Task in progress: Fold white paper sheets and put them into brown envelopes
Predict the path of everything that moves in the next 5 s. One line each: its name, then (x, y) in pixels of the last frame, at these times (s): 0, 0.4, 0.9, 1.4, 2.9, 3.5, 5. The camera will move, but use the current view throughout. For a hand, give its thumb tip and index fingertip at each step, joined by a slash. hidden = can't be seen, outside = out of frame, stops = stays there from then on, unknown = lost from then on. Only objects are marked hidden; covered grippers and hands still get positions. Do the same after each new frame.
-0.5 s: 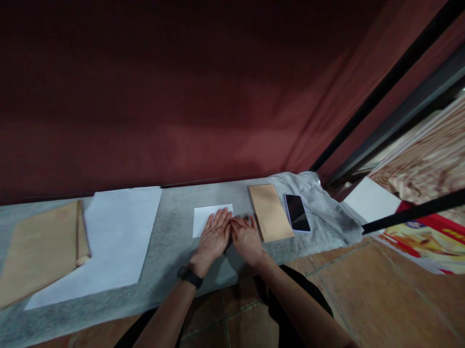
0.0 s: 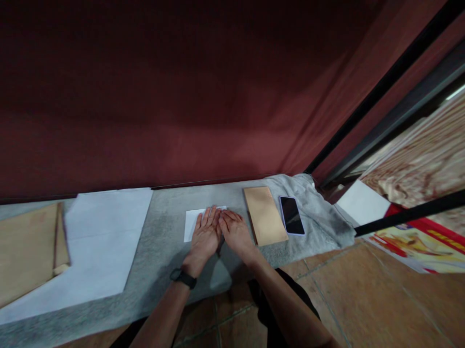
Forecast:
left hand: (217, 225)/(219, 211) (211, 225)/(211, 212) (196, 225)/(189, 212) (213, 234)/(213, 218) (215, 244)/(218, 228) (223, 250)/(223, 232) (209, 241)/(213, 225)
right hand: (222, 221)/(219, 216) (218, 225)/(220, 212) (220, 226)/(221, 212) (220, 227)/(221, 213) (217, 228)/(214, 218) (220, 223)/(220, 212) (212, 257)/(212, 236)

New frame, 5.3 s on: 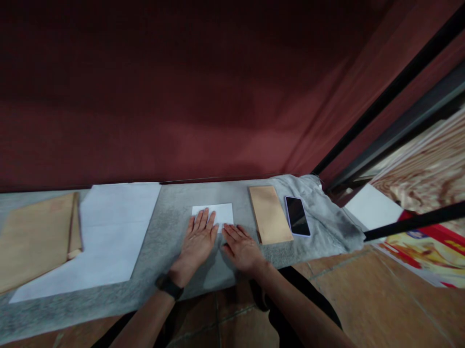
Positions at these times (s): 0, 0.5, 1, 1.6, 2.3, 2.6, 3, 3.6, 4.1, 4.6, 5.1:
left hand: (215, 228)/(215, 214) (227, 222)/(231, 212) (224, 222)/(227, 209) (212, 221)/(206, 207) (224, 240)/(222, 221) (219, 241)/(219, 224) (219, 246)/(220, 229) (209, 240)/(206, 221) (201, 237)/(213, 228) (203, 221)/(205, 222) (195, 218)/(194, 207)
right hand: (223, 247)/(220, 232) (230, 236)/(223, 234) (229, 222)/(226, 213) (230, 219)/(230, 207) (232, 219)/(231, 206) (233, 219)/(231, 207) (215, 229)/(213, 217) (229, 220)/(230, 207) (234, 219)/(231, 208) (230, 219)/(226, 214) (228, 218)/(226, 220)

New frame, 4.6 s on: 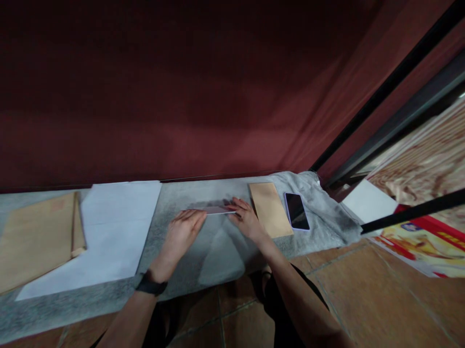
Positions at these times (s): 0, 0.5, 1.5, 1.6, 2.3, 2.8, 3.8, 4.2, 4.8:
left hand: (205, 217)/(207, 218) (197, 215)/(195, 204) (222, 222)/(223, 208) (221, 222)/(220, 208) (224, 222)/(224, 208) (231, 220)/(232, 208) (218, 219)/(215, 206) (208, 221)/(201, 208) (229, 227)/(228, 213)
right hand: (231, 216)/(227, 210) (229, 214)/(227, 216) (227, 217)/(227, 207) (228, 218)/(229, 206) (236, 217)/(232, 208) (239, 216)/(232, 209) (227, 219)/(228, 207) (226, 221)/(229, 206) (238, 208)/(231, 206)

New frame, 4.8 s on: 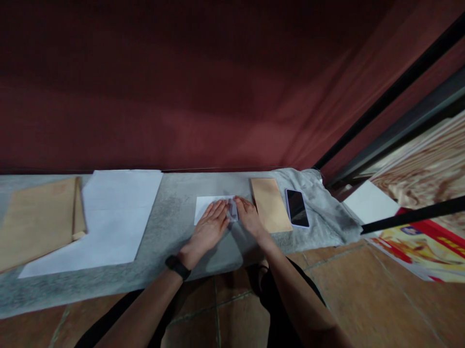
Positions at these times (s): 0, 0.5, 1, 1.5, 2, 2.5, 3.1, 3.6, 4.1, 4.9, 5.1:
left hand: (227, 219)/(228, 206) (236, 224)/(238, 208) (235, 236)/(238, 220) (233, 240)/(232, 222) (218, 225)/(215, 207) (228, 215)/(219, 200) (210, 215)/(201, 201) (200, 208)/(197, 200) (206, 205)/(208, 203) (200, 212)/(201, 192) (196, 214)/(204, 196)
right hand: (237, 201)/(231, 199) (237, 201)/(231, 200) (238, 201)/(231, 200) (224, 212)/(222, 203) (224, 213)/(224, 200) (227, 217)/(226, 202) (225, 217)/(230, 202) (212, 226)/(220, 208) (212, 225)/(215, 207) (235, 209)/(235, 199) (234, 214)/(234, 203)

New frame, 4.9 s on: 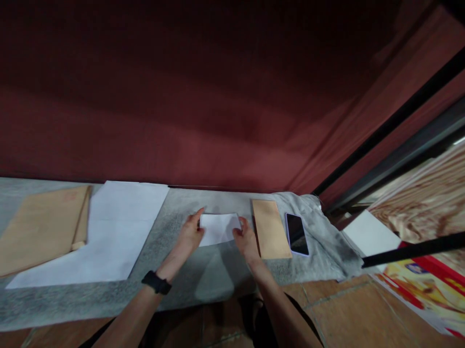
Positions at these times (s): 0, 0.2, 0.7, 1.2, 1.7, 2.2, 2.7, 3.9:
left hand: (201, 229)/(205, 210) (198, 231)/(207, 214) (216, 240)/(220, 224) (215, 237)/(211, 222) (217, 245)/(207, 226) (224, 263)/(214, 238) (226, 269)/(225, 246) (227, 260)/(224, 237)
right hand: (236, 230)/(237, 219) (235, 235)/(235, 223) (220, 231)/(218, 222) (222, 232)/(225, 220) (226, 235)/(230, 220) (226, 235)/(230, 220) (213, 243)/(211, 228) (232, 239)/(235, 223)

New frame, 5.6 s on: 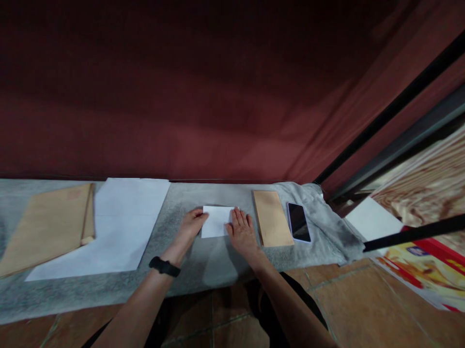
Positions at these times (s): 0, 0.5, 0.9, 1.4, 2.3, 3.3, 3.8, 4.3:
folded white paper sheet: (219, 221) (221, 220) (230, 209) (217, 225) (216, 226) (214, 230) (219, 222) (229, 214)
left hand: (210, 216)/(210, 216) (211, 213)/(208, 212) (218, 214)/(214, 205) (206, 214)/(210, 209) (223, 234)/(220, 217) (205, 218)/(206, 219) (207, 209)/(205, 211) (216, 221)/(215, 213)
right hand: (228, 226)/(232, 212) (222, 233)/(220, 215) (233, 213)/(227, 212) (232, 220)/(233, 224) (236, 224)/(236, 220) (221, 230)/(227, 214) (211, 243)/(210, 218) (241, 211)/(238, 209)

